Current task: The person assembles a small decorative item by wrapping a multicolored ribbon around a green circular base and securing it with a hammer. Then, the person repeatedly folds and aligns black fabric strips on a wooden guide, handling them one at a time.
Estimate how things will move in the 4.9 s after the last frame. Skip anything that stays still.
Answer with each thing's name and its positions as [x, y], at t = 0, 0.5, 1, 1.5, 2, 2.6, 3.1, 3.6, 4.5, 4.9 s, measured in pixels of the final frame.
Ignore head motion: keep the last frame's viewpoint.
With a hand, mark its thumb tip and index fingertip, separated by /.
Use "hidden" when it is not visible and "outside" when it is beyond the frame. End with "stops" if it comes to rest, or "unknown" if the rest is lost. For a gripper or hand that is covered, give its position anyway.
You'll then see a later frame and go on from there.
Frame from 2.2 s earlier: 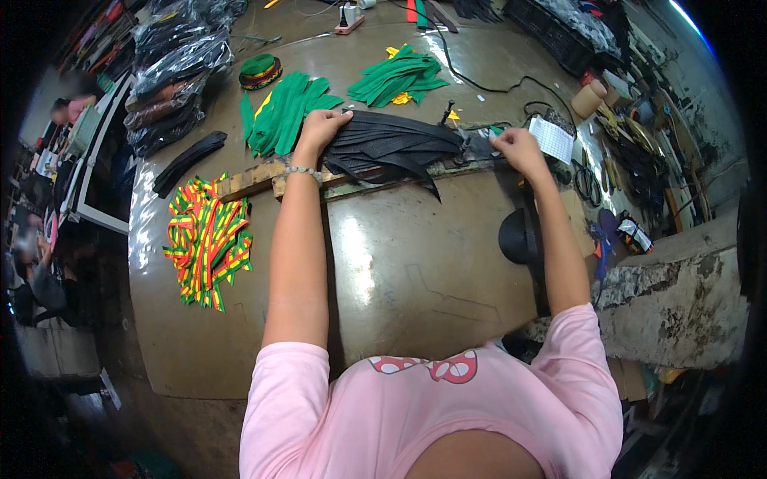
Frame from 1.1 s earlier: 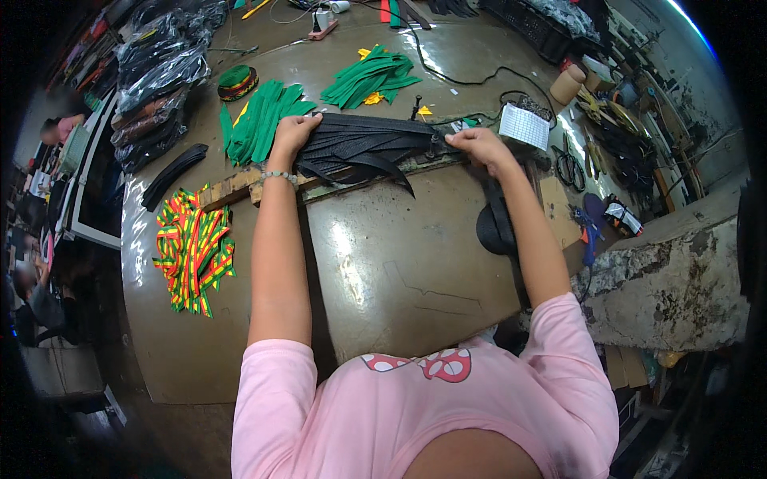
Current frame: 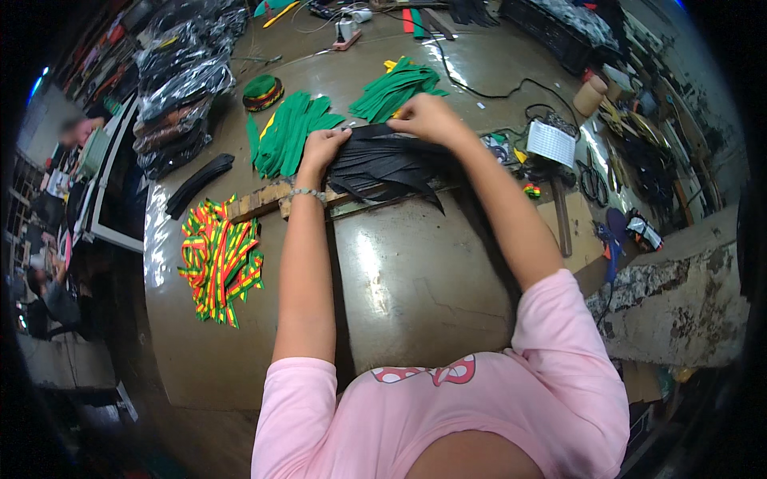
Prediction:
bundle of black fabric strips: [383, 164] [383, 164] [383, 164] [383, 164] [397, 164] [400, 166] [207, 189] [210, 173] [201, 180] [201, 180]
long black webbing strap: [376, 129] [421, 142] [479, 138] [474, 144] [474, 145] [474, 149] [476, 149] [490, 153] [481, 154] [479, 153]
left hand: [349, 133]/[347, 140] [344, 132]/[344, 141] [360, 145]/[354, 130] [362, 164]/[354, 156] [398, 200]/[404, 124] [384, 187]/[387, 158] [206, 172]/[218, 162] [192, 181]/[195, 157] [356, 140]/[374, 123] [357, 142]/[370, 124]
right hand: [393, 127]/[403, 123] [471, 154]/[475, 165] [489, 136]/[488, 148] [482, 142]/[485, 150] [482, 144]/[486, 152] [482, 145]/[487, 153] [485, 145]/[489, 153] [499, 148]/[506, 162] [491, 149]/[494, 161] [488, 149]/[493, 160]

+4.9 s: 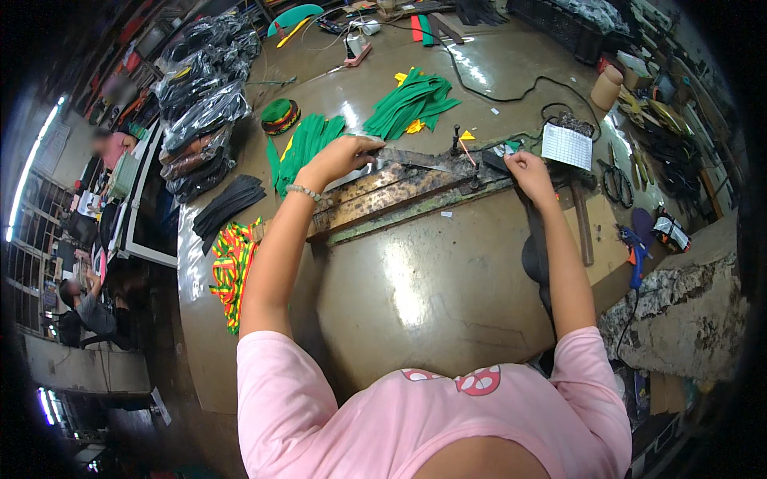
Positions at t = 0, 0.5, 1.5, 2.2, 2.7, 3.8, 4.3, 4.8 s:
long black webbing strap: [496, 162] [368, 142] [430, 152] [367, 153] [429, 150] [373, 153] [427, 155] [372, 143]
left hand: [372, 161]/[383, 142] [355, 146]/[361, 149] [365, 149]/[367, 154] [360, 152]/[365, 157] [364, 148]/[362, 163] [366, 150]/[365, 161] [364, 150]/[364, 163] [367, 162]/[369, 159]
right hand: [505, 157]/[510, 167] [378, 139]/[387, 137] [486, 158]/[493, 166] [370, 148]/[376, 146] [480, 144]/[491, 150] [378, 148]/[388, 142] [485, 162]/[495, 173] [379, 136]/[387, 132]

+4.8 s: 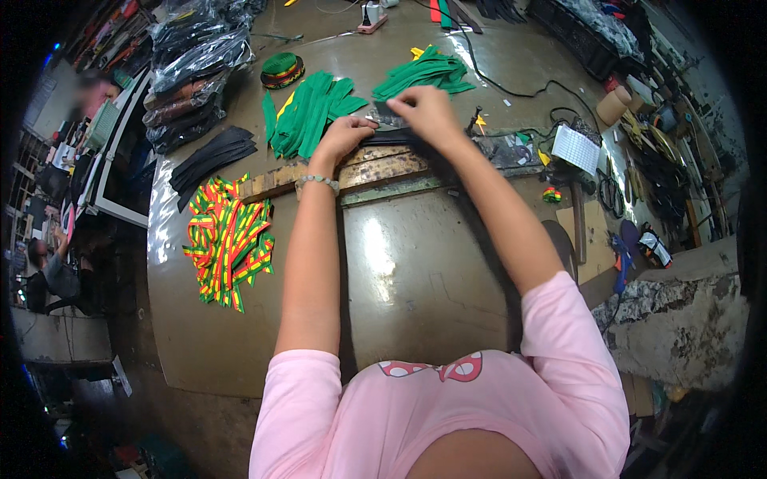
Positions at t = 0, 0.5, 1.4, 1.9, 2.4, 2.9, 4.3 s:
long black webbing strap: [386, 109] [390, 117] [399, 103] [374, 118] [445, 132] [477, 114] [506, 147]
small stack of black fabric strips: [393, 138] [393, 138] [393, 138] [393, 138] [393, 138] [424, 136] [414, 144]
left hand: [372, 130]/[374, 127] [369, 116]/[367, 127] [372, 127]/[375, 128] [365, 112]/[369, 123] [372, 117]/[370, 129] stops
right hand: [395, 103]/[402, 101] [410, 112]/[424, 111] [416, 101]/[416, 100] [377, 116]/[383, 112] [502, 139]/[511, 151] [485, 116]/[487, 117] [510, 140]/[520, 147]

